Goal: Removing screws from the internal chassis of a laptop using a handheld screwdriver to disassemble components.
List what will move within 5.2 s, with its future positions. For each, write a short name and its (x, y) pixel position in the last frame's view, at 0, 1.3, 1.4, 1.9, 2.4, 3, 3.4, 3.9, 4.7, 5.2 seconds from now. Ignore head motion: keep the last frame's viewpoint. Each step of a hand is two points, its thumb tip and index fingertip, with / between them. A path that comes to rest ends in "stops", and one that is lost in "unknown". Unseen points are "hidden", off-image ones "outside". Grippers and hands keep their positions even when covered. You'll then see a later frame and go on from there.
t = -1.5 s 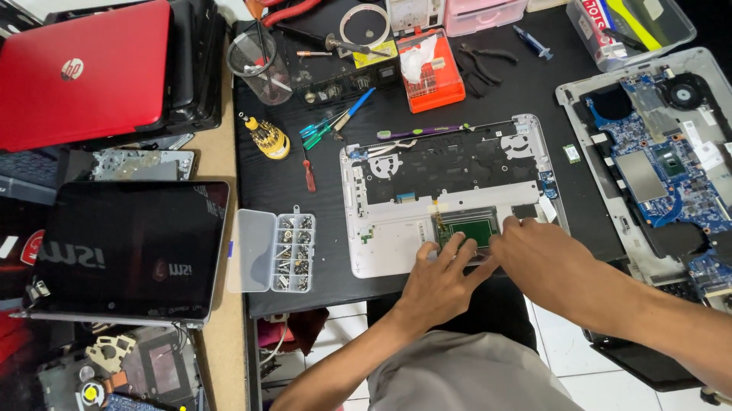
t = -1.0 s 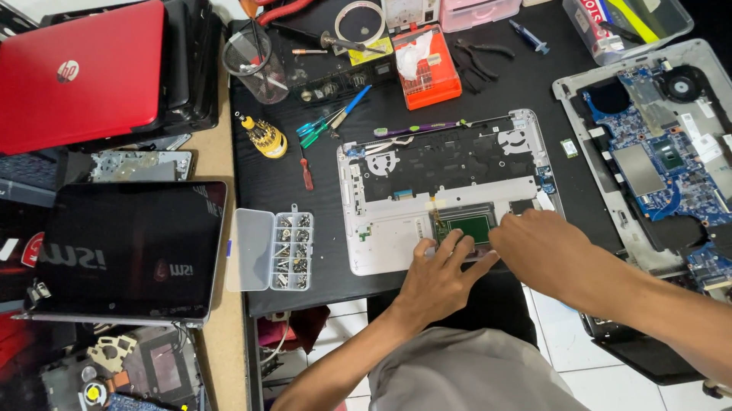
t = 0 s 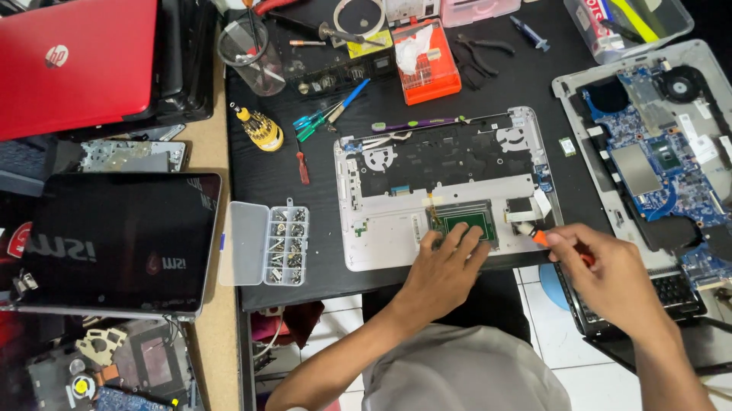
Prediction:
orange and black screwdriver: (560, 247) (546, 250) (547, 251) (545, 248) (497, 280) (479, 253) (441, 255) (409, 254) (378, 260) (348, 251)
clear plastic screw organizer box: (274, 244) (274, 244) (274, 244) (274, 244) (274, 244) (274, 244) (274, 244) (274, 244) (274, 244) (249, 247)
left hand: (468, 260)/(484, 247) (481, 267)/(475, 254) (487, 272)/(476, 253) (446, 302)/(453, 303) (443, 295)/(448, 290) (446, 292)/(448, 283) (455, 297)/(455, 284) (429, 333)/(427, 344) (248, 288)/(253, 284) (280, 286)/(277, 283)
right hand: (553, 244)/(543, 242) (544, 245)/(534, 244) (545, 246)/(534, 243) (544, 245)/(539, 239) (497, 274)/(492, 275) (474, 256)/(475, 245) (436, 262)/(425, 244) (406, 259)/(402, 244) (370, 264)/(371, 252) (342, 261)/(343, 248)

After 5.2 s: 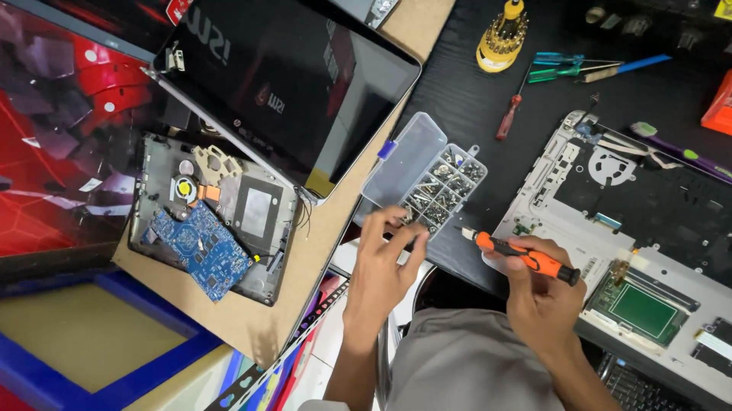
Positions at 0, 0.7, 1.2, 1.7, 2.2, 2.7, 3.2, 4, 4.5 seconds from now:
orange and black screwdriver: (524, 255) (556, 262) (547, 260) (549, 251) stops
clear plastic screw organizer box: (429, 180) (444, 195) stops
left hand: (426, 237)/(424, 230) (433, 242)/(440, 227) (442, 240)/(443, 227) (443, 240)/(439, 229) (442, 241)/(441, 228) (454, 234)/(454, 217) (448, 231)/(445, 216) (446, 234)/(450, 225) (421, 233)/(455, 220)
right hand: (513, 261)/(514, 244) (555, 264)/(557, 248) (544, 264)/(545, 247) (545, 256)/(546, 237) (542, 252)/(546, 235) (544, 252)/(547, 237) (545, 253)/(548, 238) (541, 248)/(542, 233) (540, 248)/(544, 233)

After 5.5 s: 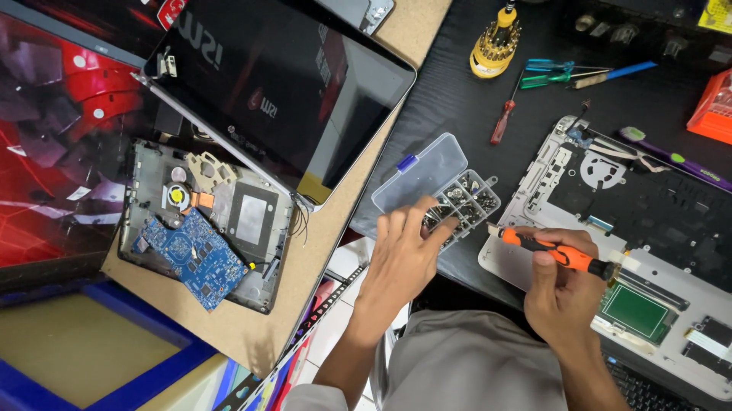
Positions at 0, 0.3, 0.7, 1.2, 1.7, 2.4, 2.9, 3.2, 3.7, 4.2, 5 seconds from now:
orange and black screwdriver: (552, 251) (550, 250) (549, 249) (551, 248) (550, 243) (549, 240) (548, 239) (548, 237) (557, 236) (558, 240) (553, 250)
left hand: (425, 233)/(454, 221) (425, 233)/(451, 224) (426, 232)/(451, 224) (417, 236)/(455, 223) (423, 238)/(456, 225) (433, 230)/(452, 224) (432, 234)/(448, 216) (432, 224)/(450, 223) (434, 226)/(448, 217) (417, 249)/(437, 233) (449, 247)/(442, 227)
right hand: (544, 252)/(544, 239) (541, 251)/(542, 236) (539, 251)/(540, 235) (541, 249)/(542, 234) (540, 245)/(543, 230) (539, 241)/(541, 228) (539, 240)/(541, 227) (540, 239)/(541, 226) (551, 238)/(549, 225) (552, 243)/(550, 229) (546, 252)/(546, 237)

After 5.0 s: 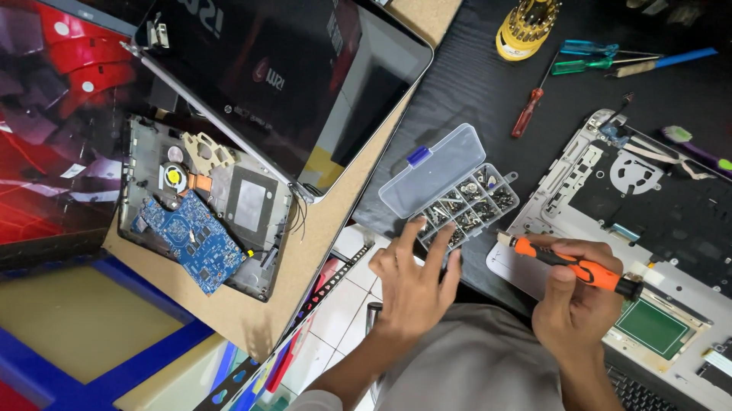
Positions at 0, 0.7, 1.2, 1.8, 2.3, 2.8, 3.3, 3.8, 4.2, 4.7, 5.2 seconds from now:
orange and black screwdriver: (571, 265) (568, 269) (570, 271) (572, 272) (581, 277) (574, 276) (574, 279) (573, 280) (571, 282) (569, 280) (560, 280)
left hand: (457, 249)/(451, 228) (461, 256)/(454, 239) (462, 256)/(450, 226) (448, 251)/(437, 236) (454, 268)/(446, 226) (459, 260)/(448, 231) (461, 258)/(451, 234) (460, 258)/(450, 233) (460, 261)/(451, 236) (459, 259)/(449, 237) (461, 266)/(455, 243)
right hand: (564, 268)/(564, 249) (561, 271)/(563, 253) (561, 274)/(564, 255) (563, 274)/(565, 257) (572, 281)/(573, 263) (564, 278)/(565, 260) (565, 281)/(566, 262) (563, 282)/(567, 262) (561, 285)/(564, 266) (561, 282)/(562, 262) (549, 282)/(553, 264)

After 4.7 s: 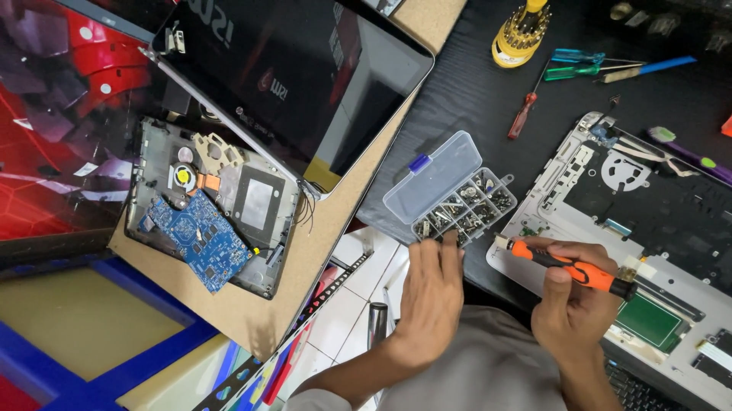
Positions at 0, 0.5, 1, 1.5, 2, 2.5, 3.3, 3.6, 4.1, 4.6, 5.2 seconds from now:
orange and black screwdriver: (567, 267) (559, 266) (576, 266) (573, 258) (559, 254) (553, 250) (557, 250) (558, 251) (557, 251) stops
right hand: (559, 268)/(560, 251) (548, 269)/(552, 252) (567, 270)/(568, 253) (567, 260)/(565, 245) (548, 254)/(550, 242) (545, 251)/(544, 239) (548, 250)/(550, 238) (550, 253)/(551, 240) (550, 254)/(550, 239) stops

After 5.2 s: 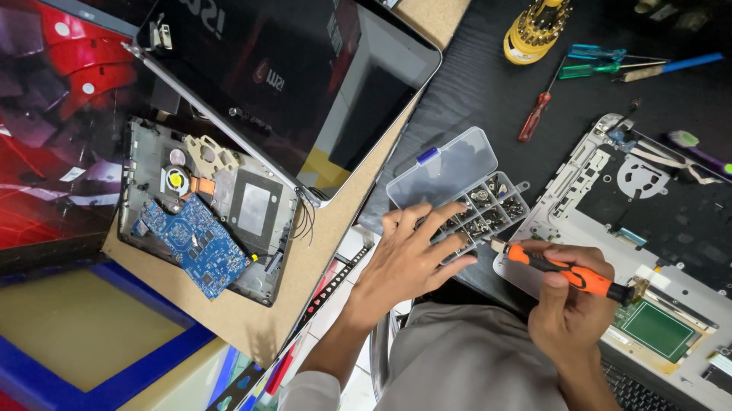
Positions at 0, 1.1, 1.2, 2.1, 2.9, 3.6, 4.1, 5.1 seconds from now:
orange and black screwdriver: (563, 269) (564, 274) (564, 274) (562, 273) (534, 276) (535, 277) (555, 276) (555, 269)
right hand: (556, 275)/(555, 256) (555, 274)/(553, 260) (553, 274)/(554, 260) (552, 272)/(552, 258) (522, 273)/(525, 262) (522, 276)/(525, 265) (539, 274)/(543, 261) (540, 268)/(548, 255)

